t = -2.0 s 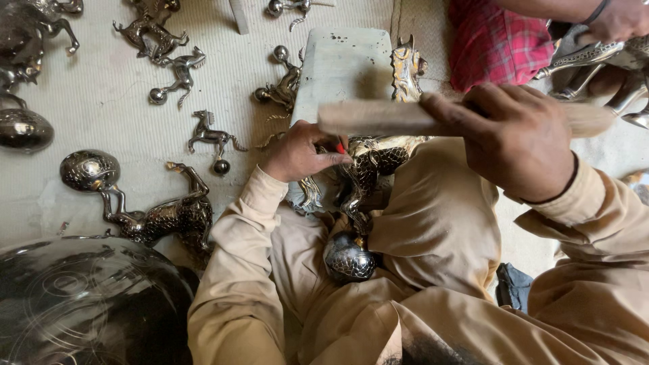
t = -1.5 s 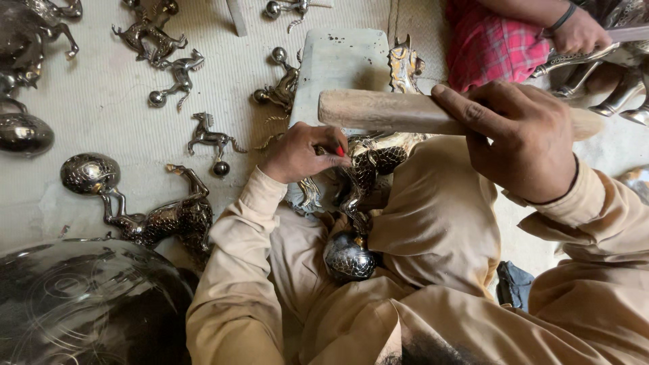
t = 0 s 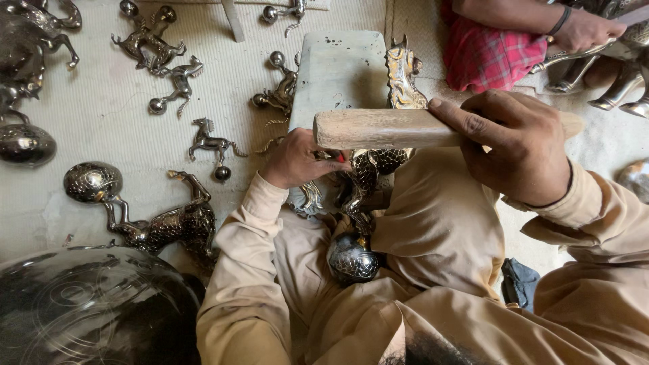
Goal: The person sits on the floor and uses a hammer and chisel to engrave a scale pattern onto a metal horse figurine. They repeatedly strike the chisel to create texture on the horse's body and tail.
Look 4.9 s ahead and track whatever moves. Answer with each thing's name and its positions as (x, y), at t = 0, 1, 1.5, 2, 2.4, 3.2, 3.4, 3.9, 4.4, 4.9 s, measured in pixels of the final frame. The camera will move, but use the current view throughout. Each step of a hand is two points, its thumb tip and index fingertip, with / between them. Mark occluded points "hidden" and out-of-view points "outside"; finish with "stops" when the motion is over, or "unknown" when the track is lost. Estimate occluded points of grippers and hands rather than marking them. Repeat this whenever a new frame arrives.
large engraved metal horse figurine on a ball: (383, 160) (383, 160) (386, 145) (513, 129) (393, 93) (351, 75) (350, 56) (342, 70) (334, 76) (334, 76)
small chisel with red band: (340, 157) (296, 150) (278, 158) (379, 314) (381, 227) (194, 150) (215, 154) (290, 170) (348, 103) (388, 80)
flat wooden mallet stick: (446, 128) hidden hidden (483, 163) (483, 163) (483, 163) (483, 163) (483, 163) (483, 163) (473, 177)
left hand: (350, 170)/(347, 160) (299, 149)/(299, 138) (290, 160)/(296, 152) (382, 265)/(384, 259) (380, 216)/(389, 208) (204, 143)/(213, 151) (229, 158)/(230, 164) (292, 180)/(286, 170) (355, 114)/(355, 104) (388, 98)/(390, 74)
right hand: (464, 130)/(431, 102) (462, 163)/(461, 148) (430, 111)/(422, 107) outside (419, 28)/(389, 21) (377, 150)/(370, 152) (384, 123)/(377, 125) (402, 112)/(401, 95) (404, 158)/(416, 138) (439, 174)/(444, 155)

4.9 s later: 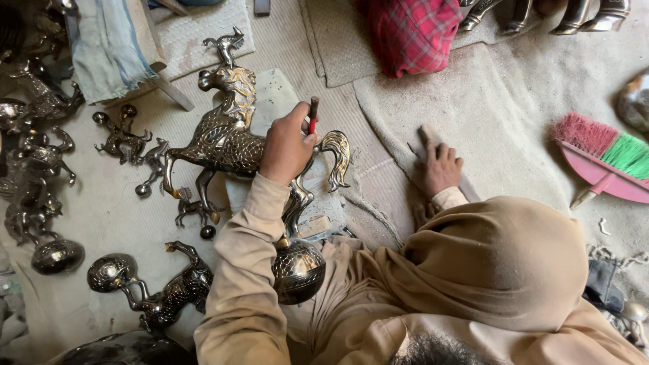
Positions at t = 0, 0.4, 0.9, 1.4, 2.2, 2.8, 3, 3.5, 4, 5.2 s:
flat wooden mallet stick: (449, 166) (450, 150) (406, 108) (422, 88) (421, 93) (426, 90) (422, 94) (432, 85) (430, 100) (423, 101)
right hand: (435, 161)/(433, 141) (444, 159)/(452, 146) (408, 135)/(385, 99) (411, 129)/(398, 84) (410, 134)/(395, 91) (411, 134)/(396, 92) (410, 134)/(395, 94) (404, 137)/(397, 86) (395, 130)/(384, 102) (399, 139)/(378, 102)

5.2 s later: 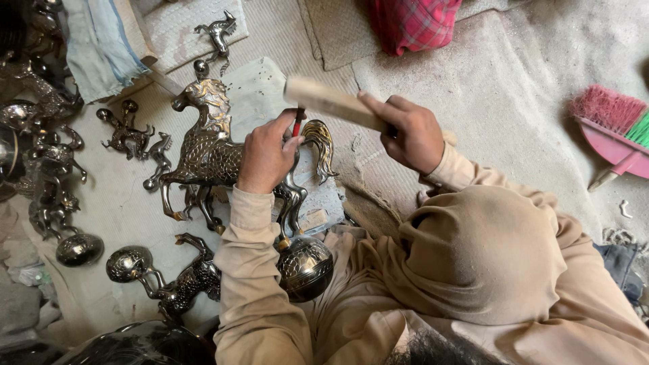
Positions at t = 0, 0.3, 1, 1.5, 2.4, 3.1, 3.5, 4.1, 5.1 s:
small chisel with red band: (297, 127) (298, 127) (294, 130) (293, 132) (293, 135) (294, 136) stops
left hand: (302, 137)/(297, 113) (302, 141)/(296, 119) (300, 141)/(294, 121) (298, 144)/(292, 120) (300, 145)/(293, 124) (300, 146)/(294, 124) (298, 146)/(294, 123) (299, 146)/(295, 122) (297, 150)/(290, 127)
right hand: (389, 131)/(363, 94) (392, 128)/(368, 91) (387, 130)/(374, 84) (389, 128)/(366, 93) (386, 128)/(368, 94) (384, 125)/(366, 99) (389, 132)/(373, 91) stops

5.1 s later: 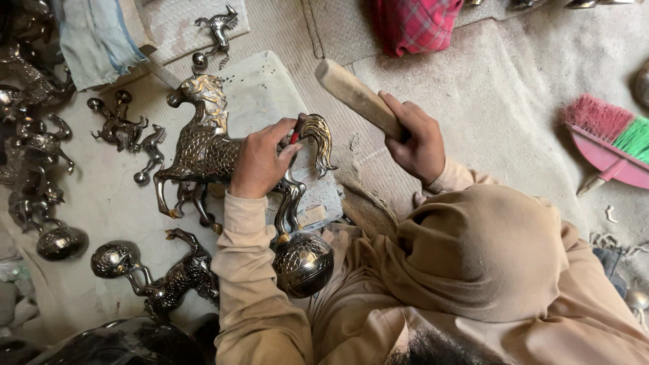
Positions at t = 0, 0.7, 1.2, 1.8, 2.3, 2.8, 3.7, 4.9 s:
flat wooden mallet stick: (376, 109) (375, 122) (373, 117) (375, 113) (374, 121) (374, 116) (372, 124) (370, 126)
left hand: (300, 147)/(295, 123) (298, 147)/(294, 124) (298, 148)/(295, 127) (298, 150)/(295, 127) (300, 150)/(297, 127) (297, 151)/(295, 128) (297, 154)/(294, 129) (296, 155)/(295, 139)
right hand: (393, 135)/(384, 93) (391, 131)/(371, 101) (391, 135)/(374, 97) (390, 134)/(379, 95) (391, 133)/(369, 103) (390, 135)/(378, 95) (392, 135)/(371, 105) (386, 129)/(365, 106)

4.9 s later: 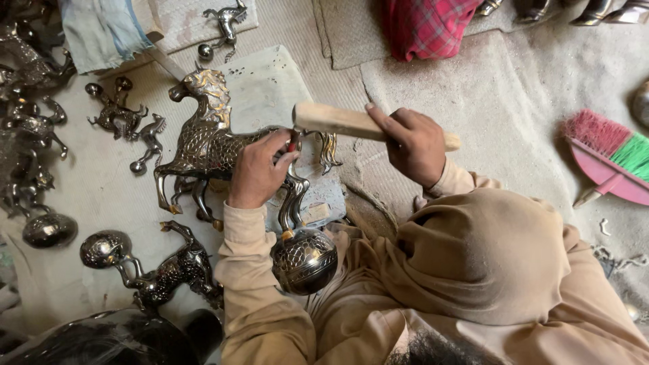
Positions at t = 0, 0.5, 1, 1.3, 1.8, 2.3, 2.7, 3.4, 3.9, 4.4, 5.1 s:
large engraved metal horse figurine on a ball: (227, 152) (227, 152) (227, 152) (227, 152) (227, 152) (227, 152) (227, 152) (227, 152) (229, 158) (251, 116) (250, 79)
small chisel with red band: (292, 145) (291, 146) (287, 144) (285, 144) (286, 146) (287, 144) (286, 147) (254, 183) (245, 275) (164, 236) (228, 94)
flat wooden mallet stick: (374, 128) (379, 119) (378, 103) (370, 99) (374, 110) (365, 105) (346, 103) (335, 111) (329, 92) (355, 107) (364, 100)
left hand: (299, 153)/(298, 138) (298, 153)/(294, 134) (295, 150)/(293, 135) (292, 151)/(287, 136) (293, 151)/(288, 136) (295, 153)/(289, 136) (293, 154)/(287, 141) (268, 180)/(258, 173) (253, 267)/(253, 258) (175, 225)/(173, 219) (244, 105)/(234, 96)
right hand: (389, 132)/(370, 107) (383, 130)/(371, 102) (389, 109)/(369, 72) (384, 106)/(367, 77) (383, 119)/(364, 91) (378, 113)/(363, 82) (374, 119)/(352, 86) (360, 127)/(342, 100) (323, 117)/(322, 87) (346, 134)/(350, 105) (348, 117)/(352, 92)

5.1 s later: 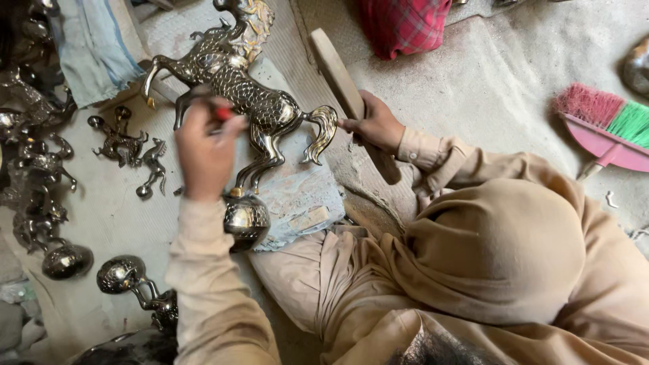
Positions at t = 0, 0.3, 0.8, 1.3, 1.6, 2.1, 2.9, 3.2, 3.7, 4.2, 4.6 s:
small chisel with red band: (222, 113) (312, 83) (313, 85) (315, 90) (314, 89) (315, 93) (316, 96) (314, 100) (314, 100) (313, 102) (308, 105)
flat wooden mallet stick: (355, 106) (375, 99) (388, 81) (390, 92) (397, 76) (387, 91) (392, 94) (384, 102) (391, 97) (381, 103) (380, 106)
left hand: (238, 121)/(228, 114) (317, 99)/(308, 76) (320, 98)/(315, 67) (318, 102)/(315, 81) (317, 102)/(316, 78) (319, 105)/(317, 83) (318, 110)/(319, 86) (316, 110)/(317, 94) (312, 112)/(319, 88) (312, 116)/(317, 93) (307, 117)/(313, 94)
right hand: (341, 125)/(343, 100) (376, 132)/(378, 91) (398, 115)/(397, 64) (410, 113)/(390, 75) (407, 114)/(406, 64) (410, 117)/(395, 77) (404, 121)/(397, 80) (406, 120)/(389, 86) (404, 123)/(399, 82) (403, 124)/(389, 87) (402, 126)/(391, 91)

